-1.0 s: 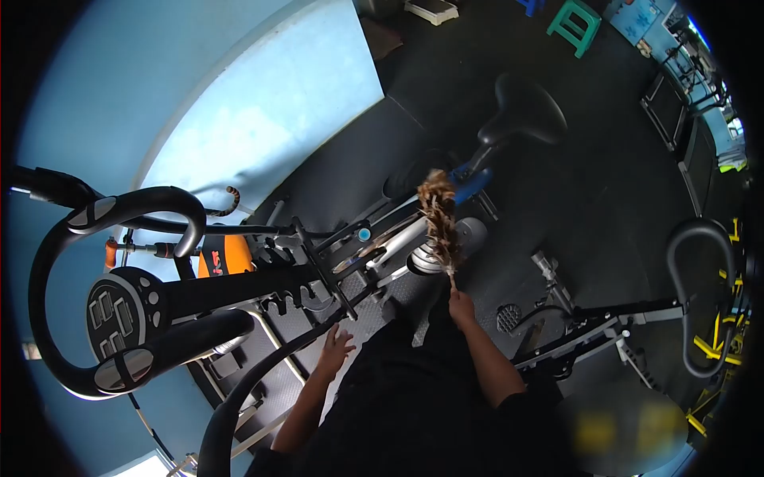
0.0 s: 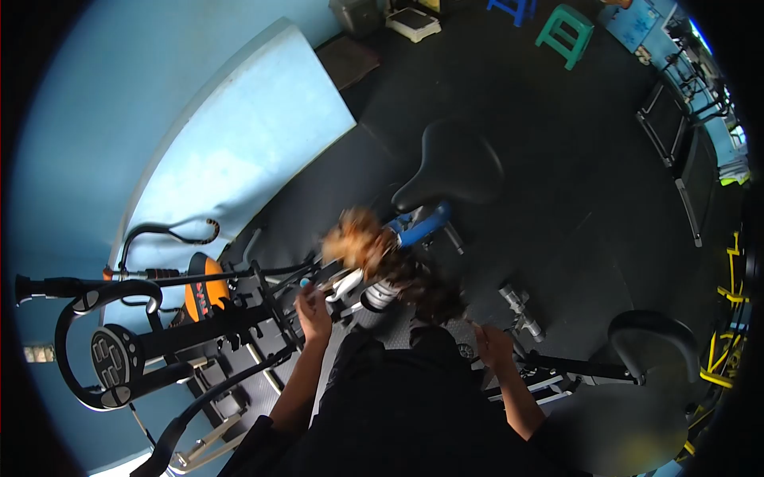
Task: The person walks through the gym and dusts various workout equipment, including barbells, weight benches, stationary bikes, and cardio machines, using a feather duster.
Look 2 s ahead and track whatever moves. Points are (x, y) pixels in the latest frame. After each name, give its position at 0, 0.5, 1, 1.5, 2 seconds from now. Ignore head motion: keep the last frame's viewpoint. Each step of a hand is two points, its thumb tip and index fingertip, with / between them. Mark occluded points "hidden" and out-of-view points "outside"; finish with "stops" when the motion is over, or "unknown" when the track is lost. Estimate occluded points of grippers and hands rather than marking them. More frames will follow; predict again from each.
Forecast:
brown feather duster: (396, 270) (435, 208) (461, 215) (496, 339) (437, 469)
left hand: (325, 295)/(313, 283) (411, 227)/(394, 197) (409, 253)/(419, 225) (394, 351)/(411, 334) (412, 405)/(435, 401)
right hand: (476, 332)/(481, 336) (493, 297)/(493, 306) (478, 319)/(477, 326) (447, 419)/(441, 421) outside/(355, 474)

